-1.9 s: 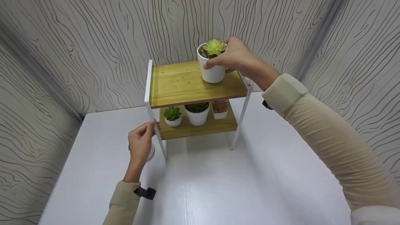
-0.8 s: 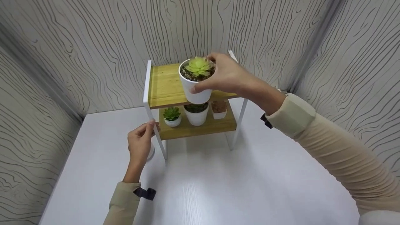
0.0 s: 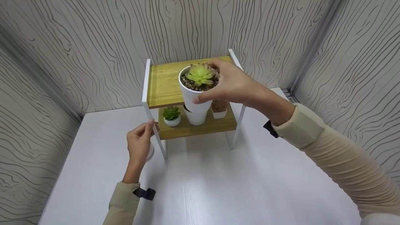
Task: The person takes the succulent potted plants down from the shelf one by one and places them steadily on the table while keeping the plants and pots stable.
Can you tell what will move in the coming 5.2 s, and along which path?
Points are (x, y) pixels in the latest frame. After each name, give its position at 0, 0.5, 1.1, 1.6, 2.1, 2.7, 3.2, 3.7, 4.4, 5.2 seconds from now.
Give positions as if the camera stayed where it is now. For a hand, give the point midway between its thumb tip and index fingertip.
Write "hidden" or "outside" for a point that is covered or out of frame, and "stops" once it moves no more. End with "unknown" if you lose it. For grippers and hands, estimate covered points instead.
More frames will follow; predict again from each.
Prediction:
pale green succulent in tall white pot: (199, 86) (201, 97) (206, 109) (213, 117) (222, 126) (224, 132) (231, 132) (238, 132) (249, 131) (258, 130)
right hand: (202, 89) (204, 100) (210, 113) (216, 122) (225, 129) (228, 135) (235, 135) (243, 136) (253, 135) (263, 134)

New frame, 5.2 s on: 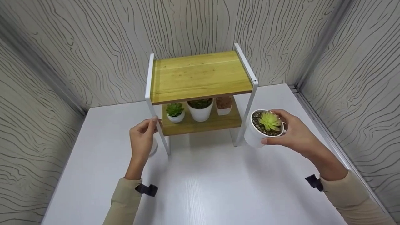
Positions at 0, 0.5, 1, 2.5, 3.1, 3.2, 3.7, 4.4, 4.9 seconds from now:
pale green succulent in tall white pot: (264, 128) (267, 124) (270, 120) (266, 115) (264, 116) stops
right hand: (268, 132) (271, 129) (275, 124) (272, 119) (270, 120) stops

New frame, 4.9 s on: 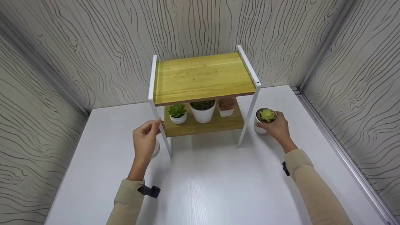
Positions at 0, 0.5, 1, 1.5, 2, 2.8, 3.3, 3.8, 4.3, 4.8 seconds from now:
left hand: (166, 126) (166, 126) (166, 126) (166, 127) (166, 127) (166, 127) (166, 127) (166, 127) (162, 128) (161, 133)

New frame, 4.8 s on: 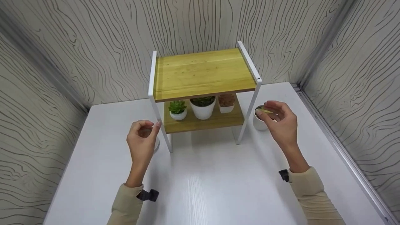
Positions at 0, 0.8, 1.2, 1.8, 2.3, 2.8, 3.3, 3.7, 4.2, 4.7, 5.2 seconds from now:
left hand: (162, 129) (180, 133) (183, 123) (187, 121) (187, 118) (186, 117) (182, 115) (182, 113) (184, 116) stops
right hand: (267, 113) (262, 112) (257, 112) (256, 110) (253, 109) stops

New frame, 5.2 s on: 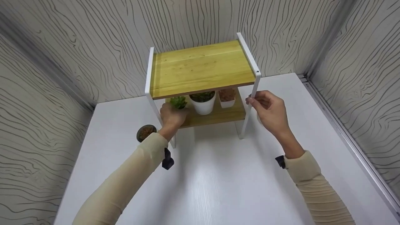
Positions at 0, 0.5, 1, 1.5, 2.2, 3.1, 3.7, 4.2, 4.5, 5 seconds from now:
bright green succulent in small round white pot: (179, 105) (179, 105) (180, 105) (181, 106) (182, 110) (187, 121) (186, 133) (187, 138) (185, 140) (182, 147)
left hand: (186, 114) (189, 112) (189, 110) (190, 111) (190, 118) (196, 132) (194, 142) (196, 146) (194, 149) (191, 155)

